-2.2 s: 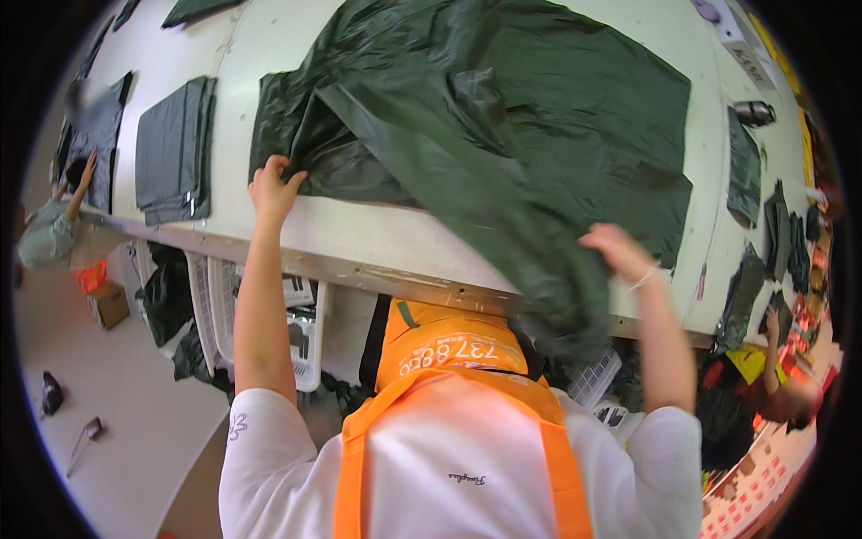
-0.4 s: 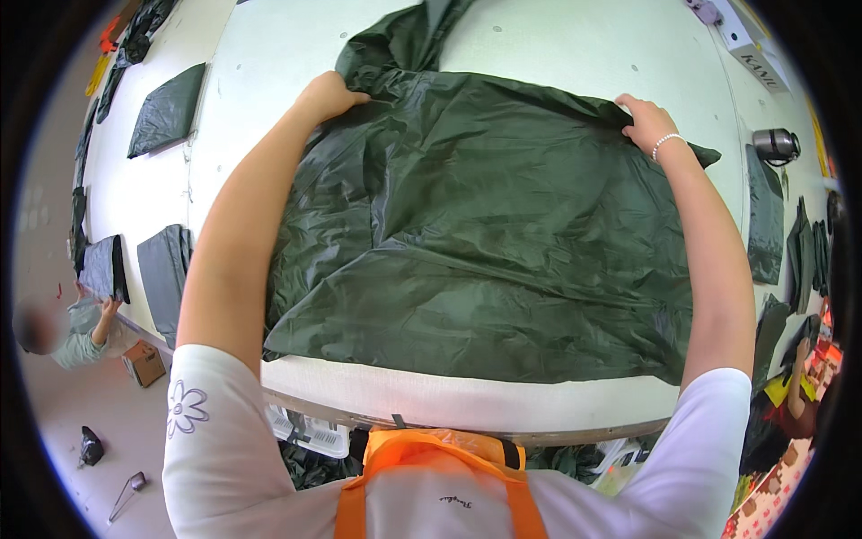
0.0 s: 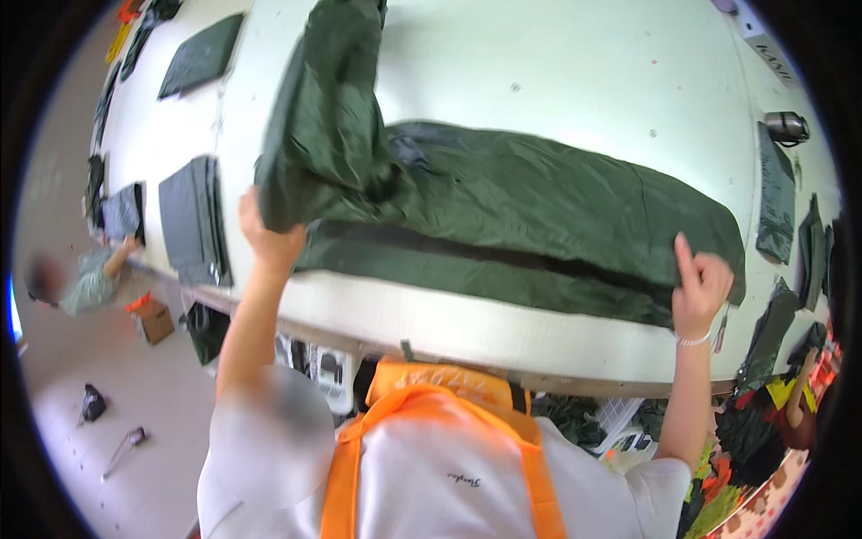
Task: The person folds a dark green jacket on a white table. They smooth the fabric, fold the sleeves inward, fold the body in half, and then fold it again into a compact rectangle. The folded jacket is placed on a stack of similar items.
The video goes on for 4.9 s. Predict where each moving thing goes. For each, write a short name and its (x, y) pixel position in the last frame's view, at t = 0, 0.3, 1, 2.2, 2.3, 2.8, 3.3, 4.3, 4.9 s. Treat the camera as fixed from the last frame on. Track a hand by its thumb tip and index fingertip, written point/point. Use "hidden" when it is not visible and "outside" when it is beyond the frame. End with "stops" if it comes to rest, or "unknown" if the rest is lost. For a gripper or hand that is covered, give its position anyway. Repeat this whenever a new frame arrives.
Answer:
dark green jacket: (485, 209) (466, 234) (392, 253) (519, 285) (522, 279) (533, 271) (528, 267) (591, 272) (559, 262)
left hand: (293, 209)/(281, 187) (340, 267)/(329, 235) (371, 302)/(369, 271) (296, 205)/(309, 194) (303, 214)/(314, 186) (426, 297)/(443, 238) (349, 207)/(312, 179) (610, 313)/(624, 267) (615, 312)/(640, 269)
right hand: (689, 274)/(680, 239) (614, 309)/(625, 284) (295, 111)/(295, 96) (739, 307)/(727, 317) (741, 284)/(706, 285) (711, 314)/(717, 300) (663, 286)/(683, 267) (709, 330)/(696, 311) (667, 279)/(706, 283)

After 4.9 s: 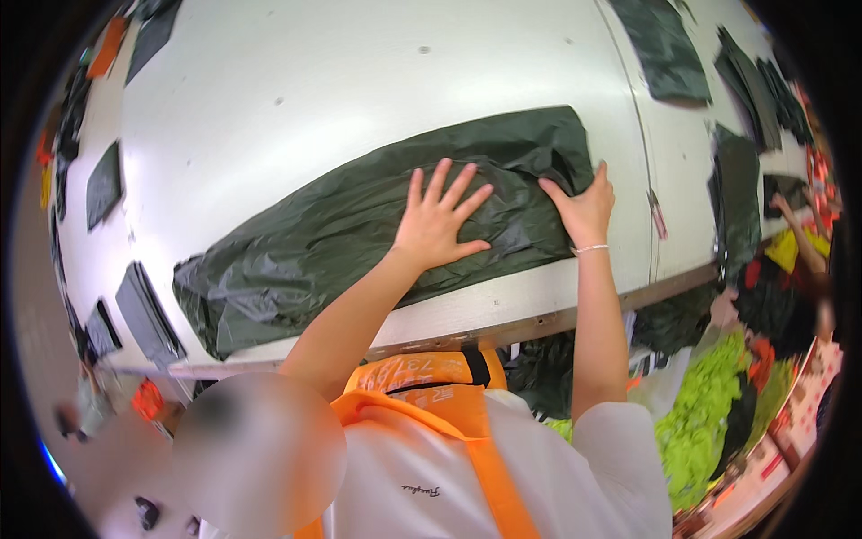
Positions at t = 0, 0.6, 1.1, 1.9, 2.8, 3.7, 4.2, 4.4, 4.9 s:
dark green jacket: (397, 222) (319, 263) (282, 266) (274, 264) (250, 283) (253, 285) (211, 293) (224, 290) (215, 298)
folded dark green pants: (104, 185) (104, 185) (104, 185) (104, 185) (104, 185) (153, 183) (259, 252) (249, 263) (246, 275)
left hand: (487, 245)/(490, 188) (335, 218)/(379, 217) (306, 211)/(326, 214) (296, 239)/(305, 228) (297, 310)/(267, 229) (293, 311)/(266, 233) (250, 280)/(229, 247) (194, 276)/(166, 263) (188, 298)/(164, 301)
right hand: (542, 183)/(604, 167) (390, 250)/(410, 191) (376, 206)/(367, 173) (329, 166)/(327, 126) (163, 196)/(166, 184) (214, 173)/(208, 162) (381, 296)/(358, 270) (346, 267)/(342, 231) (281, 260)/(262, 219)

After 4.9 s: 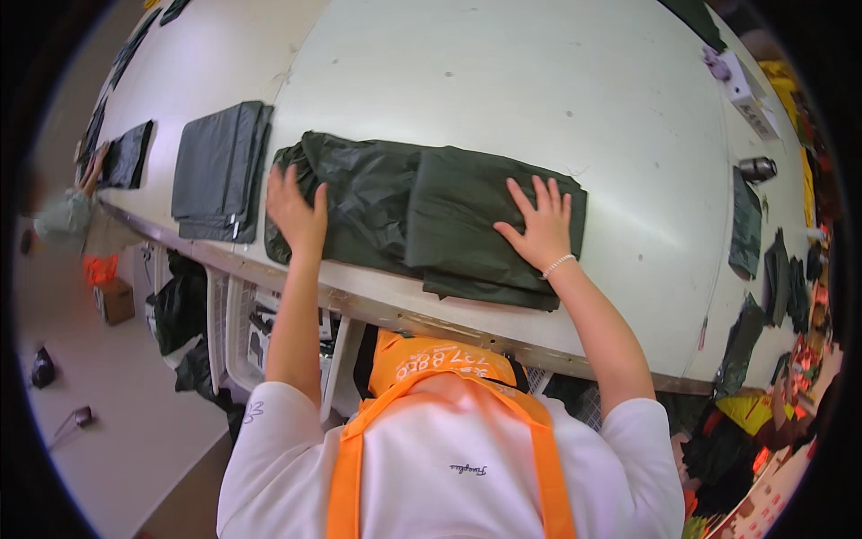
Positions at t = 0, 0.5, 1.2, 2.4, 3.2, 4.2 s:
dark green jacket: (384, 209) (368, 205) (512, 216) (490, 259) (397, 162) (483, 196)
dark green storage pouch: (218, 168) (218, 168) (218, 168) (218, 168) (218, 168) (327, 171)
left hand: (324, 186)/(291, 167) (274, 210)/(273, 200) (516, 278)/(525, 272) (457, 319)/(428, 297) (404, 234)/(393, 221) (394, 255)/(390, 223)

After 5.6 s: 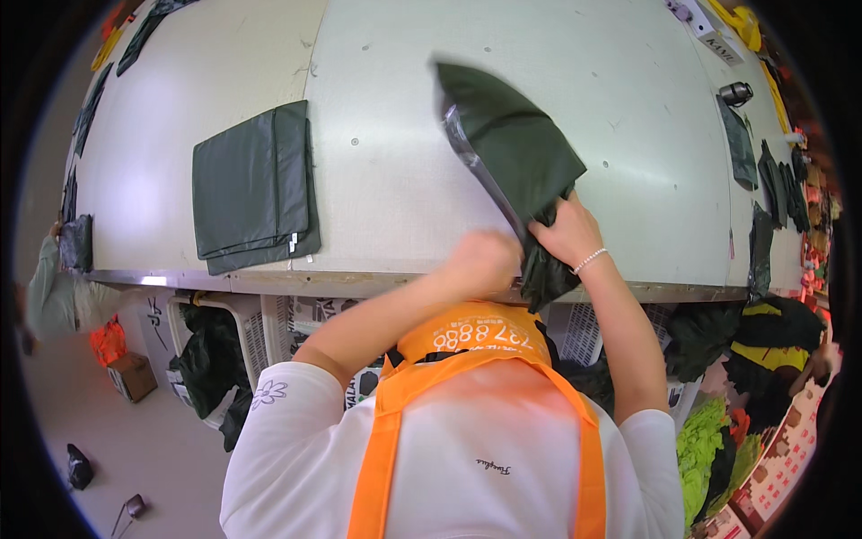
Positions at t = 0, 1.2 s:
dark green jacket: (543, 256) (542, 234)
dark green storage pouch: (512, 146) (572, 152)
left hand: (519, 264)/(507, 257) (487, 232)/(530, 189)
right hand: (536, 226)/(545, 200) (561, 179)/(576, 164)

